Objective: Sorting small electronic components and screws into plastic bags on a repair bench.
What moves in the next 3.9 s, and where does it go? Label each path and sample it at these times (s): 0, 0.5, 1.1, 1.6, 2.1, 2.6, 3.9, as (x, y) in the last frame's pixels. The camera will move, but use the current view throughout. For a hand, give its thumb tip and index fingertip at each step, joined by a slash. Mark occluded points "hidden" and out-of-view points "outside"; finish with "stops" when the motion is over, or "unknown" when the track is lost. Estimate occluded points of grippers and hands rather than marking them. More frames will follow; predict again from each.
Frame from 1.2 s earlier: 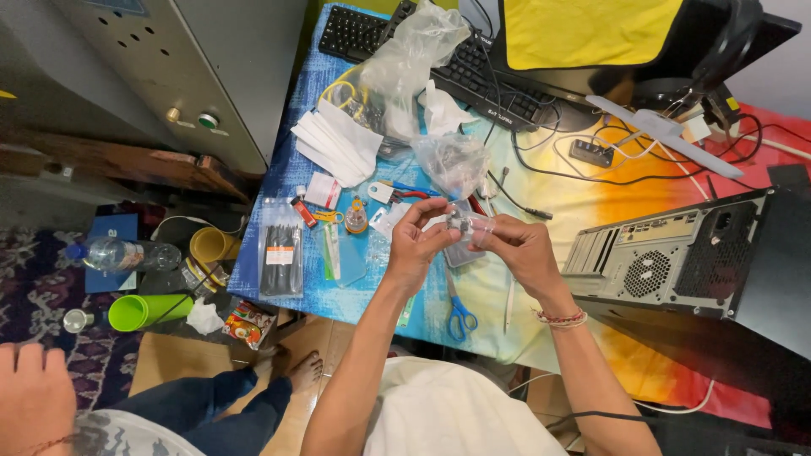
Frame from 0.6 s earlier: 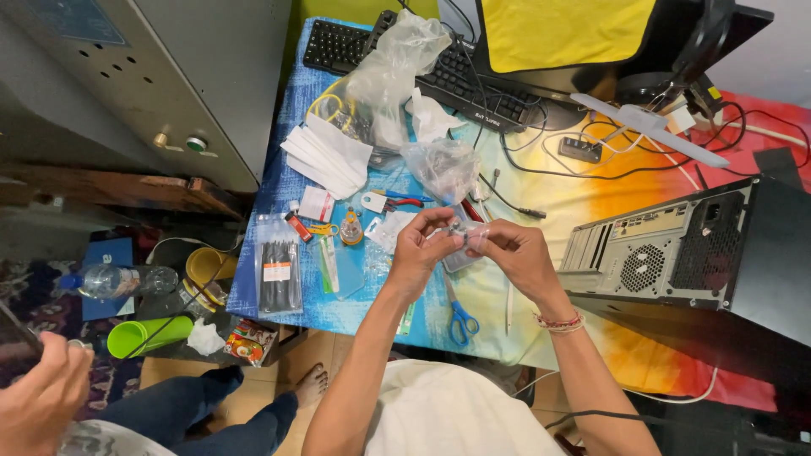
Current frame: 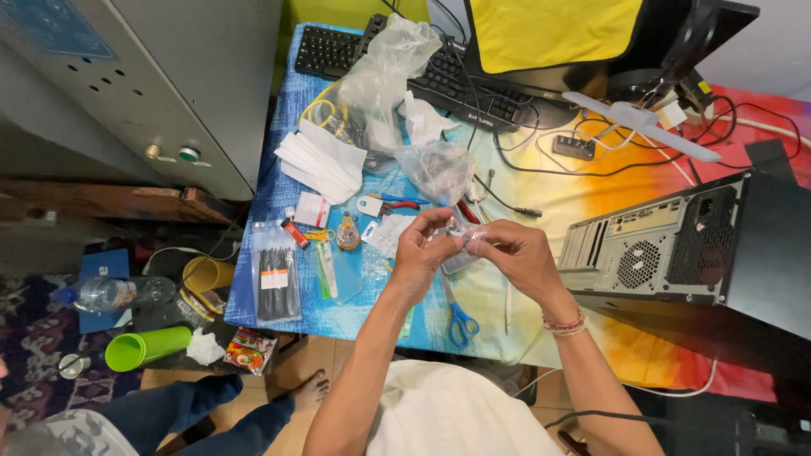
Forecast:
small clear plastic bag of parts: (461, 233) (462, 230) (462, 233) (465, 234) (465, 238) (473, 250) (474, 253)
left hand: (462, 241)/(449, 213) (458, 234)/(445, 209) (481, 244)/(473, 221) (468, 232)/(471, 216) (478, 234)/(479, 234) (487, 251)/(486, 247) (486, 246)/(488, 254)
right hand: (471, 244)/(468, 234) (482, 236)/(478, 231) (500, 227)/(487, 234) (512, 239)/(502, 245) (513, 244)/(505, 249) (500, 250)/(491, 253) (497, 256)/(490, 259)

